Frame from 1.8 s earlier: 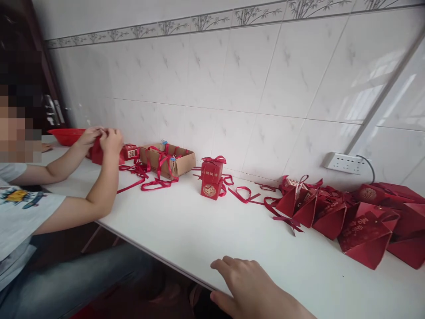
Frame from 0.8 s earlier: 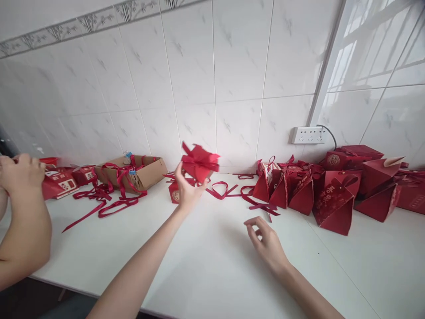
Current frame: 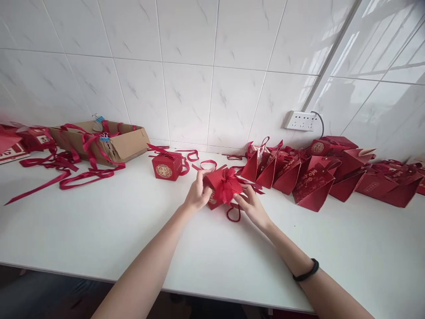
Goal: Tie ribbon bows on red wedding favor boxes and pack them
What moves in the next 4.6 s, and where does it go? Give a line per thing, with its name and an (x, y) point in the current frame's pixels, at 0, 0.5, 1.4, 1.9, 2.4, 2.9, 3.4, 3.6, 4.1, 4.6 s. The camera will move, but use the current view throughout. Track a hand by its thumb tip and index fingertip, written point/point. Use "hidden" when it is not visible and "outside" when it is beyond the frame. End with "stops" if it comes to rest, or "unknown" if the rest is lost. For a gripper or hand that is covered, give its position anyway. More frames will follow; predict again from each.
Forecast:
red hexagonal favor box with satin bow and red cord handle: (222, 188) (224, 186) (224, 187) (224, 187) (224, 187) (222, 188) (237, 193) (236, 193) (240, 190) (240, 190)
left hand: (210, 187)/(213, 168) (214, 174)/(216, 169) (226, 187)/(213, 164) (226, 186)/(215, 167) (227, 185)/(213, 168) (227, 186)/(214, 169) (239, 199)/(229, 174) (238, 198)/(228, 170) (236, 193)/(233, 190) (237, 193)/(233, 192)
right hand: (236, 189)/(235, 187) (232, 201)/(236, 191) (238, 196)/(235, 198) (238, 195)/(233, 207) (230, 205)/(227, 215) (231, 210)/(236, 218) (238, 199)/(245, 176) (239, 195)/(244, 178) (243, 190)/(252, 177) (243, 190)/(251, 177)

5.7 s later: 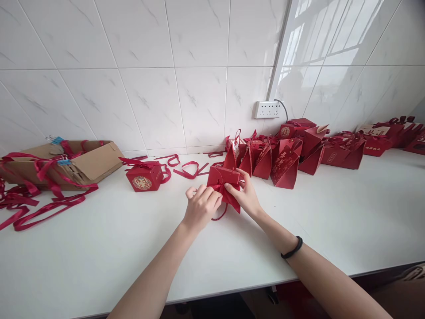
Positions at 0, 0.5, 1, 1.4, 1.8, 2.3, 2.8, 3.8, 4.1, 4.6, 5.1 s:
red hexagonal favor box with satin bow and red cord handle: (224, 184) (224, 184) (220, 189) (218, 189) (219, 190) (218, 192) (210, 188) (204, 187) stops
left hand: (216, 193)/(218, 199) (213, 191)/(206, 199) (208, 182)/(205, 182) (210, 191)/(212, 176) (222, 193)/(209, 173) (222, 195)/(205, 174) (214, 187)/(198, 175) (210, 185)/(192, 176) stops
right hand: (227, 182)/(235, 169) (226, 182)/(235, 169) (223, 186)/(229, 172) (224, 184)/(225, 176) (223, 198)/(220, 178) (225, 205)/(219, 192) (223, 191)/(226, 172) (209, 212)/(218, 222) (223, 187)/(230, 195) (223, 199)/(232, 206) (229, 217)/(240, 218)

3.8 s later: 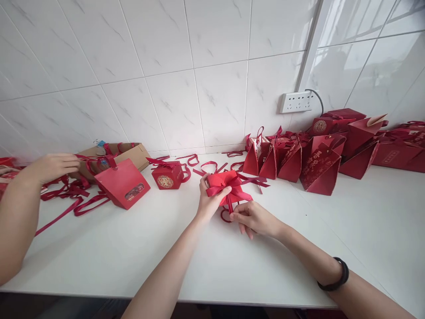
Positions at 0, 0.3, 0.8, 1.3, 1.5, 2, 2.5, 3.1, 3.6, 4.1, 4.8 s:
red hexagonal favor box with satin bow and red cord handle: (223, 188) (223, 187) (225, 188) (225, 188) (229, 191) (236, 196) (234, 194) (234, 193) stops
left hand: (229, 186)/(212, 176) (229, 186)/(211, 175) (228, 186)/(213, 175) (228, 186)/(213, 175) (235, 189)/(218, 176) (231, 187)/(229, 184) (218, 184)/(219, 191) (220, 183)/(220, 191) (221, 185)/(221, 193) (235, 189)/(219, 173) (233, 189)/(220, 174)
right hand: (229, 215)/(238, 226) (244, 189)/(251, 198) (243, 202)/(253, 210) (251, 221)/(263, 224) (247, 192)/(253, 191) (247, 188)/(252, 194) (249, 185)/(253, 191) (245, 185)/(250, 192) (236, 201)/(230, 202) (238, 203)/(232, 206) (233, 212)/(230, 217)

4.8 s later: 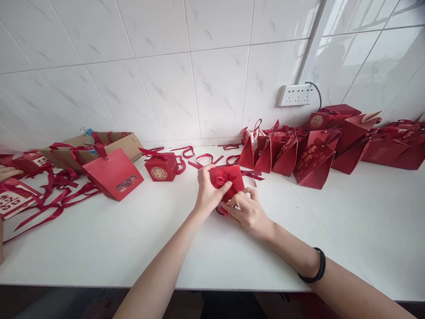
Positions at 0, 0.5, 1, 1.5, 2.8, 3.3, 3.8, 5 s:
red hexagonal favor box with satin bow and red cord handle: (226, 183) (227, 186) (229, 186) (227, 183) (233, 179) (253, 191) (283, 208) (341, 261)
left hand: (228, 182)/(215, 167) (228, 184)/(223, 175) (233, 186)/(228, 186) (228, 180)/(224, 183) (226, 178)/(218, 181) unknown
right hand: (227, 204)/(224, 209) (235, 179)/(236, 180) (236, 184)/(238, 181) (236, 178)/(242, 180) (241, 170)/(245, 180) unknown

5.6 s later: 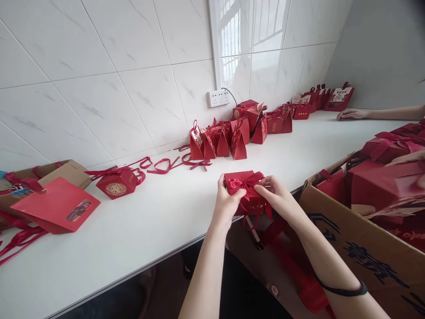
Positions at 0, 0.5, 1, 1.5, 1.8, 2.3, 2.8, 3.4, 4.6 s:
red hexagonal favor box with satin bow and red cord handle: (246, 192) (245, 191) (246, 193) (248, 196) (251, 200) (251, 197) (240, 200) (220, 210) (222, 207)
left hand: (244, 187)/(223, 173) (244, 188)/(223, 172) (246, 197)/(224, 172) (247, 202)/(230, 173) (250, 203)/(230, 174) (231, 200)/(228, 192) (249, 217)/(256, 219) (218, 226)/(218, 227) (220, 227)/(201, 185)
right hand: (255, 184)/(260, 187) (259, 186)/(261, 187) (269, 210)/(267, 195) (252, 221)/(261, 172) (256, 226)/(266, 173) (253, 217)/(267, 172) (248, 215)/(260, 175) (226, 230)/(241, 180) (225, 231)/(237, 174)

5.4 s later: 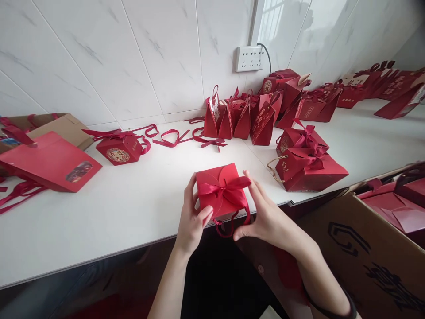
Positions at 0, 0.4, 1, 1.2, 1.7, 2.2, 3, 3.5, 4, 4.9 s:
red hexagonal favor box with satin bow and red cord handle: (220, 193) (214, 189) (212, 190) (212, 190) (212, 193) (214, 192) (209, 194) (176, 184) (75, 171) (64, 176)
red favor box with satin bow and gold cord handle: (311, 171) (311, 171) (311, 171) (311, 171) (311, 171) (311, 171) (311, 171) (311, 171) (311, 171) (279, 158)
left hand: (213, 203)/(200, 173) (212, 203)/(196, 177) (219, 183)/(203, 170) (216, 183)/(201, 171) (196, 172)/(192, 176) (197, 180)/(191, 198) (197, 175)/(190, 194) (192, 205)/(171, 167) (108, 182)/(47, 179) (205, 152)/(206, 143)
right hand: (231, 237)/(246, 169) (219, 211)/(210, 207) (216, 214)/(203, 211) (211, 216)/(200, 216) (248, 164)/(251, 186) (233, 173)/(242, 192) (218, 209)/(203, 200) (200, 187)/(180, 184) (197, 193)/(185, 197) (269, 171)/(310, 144)

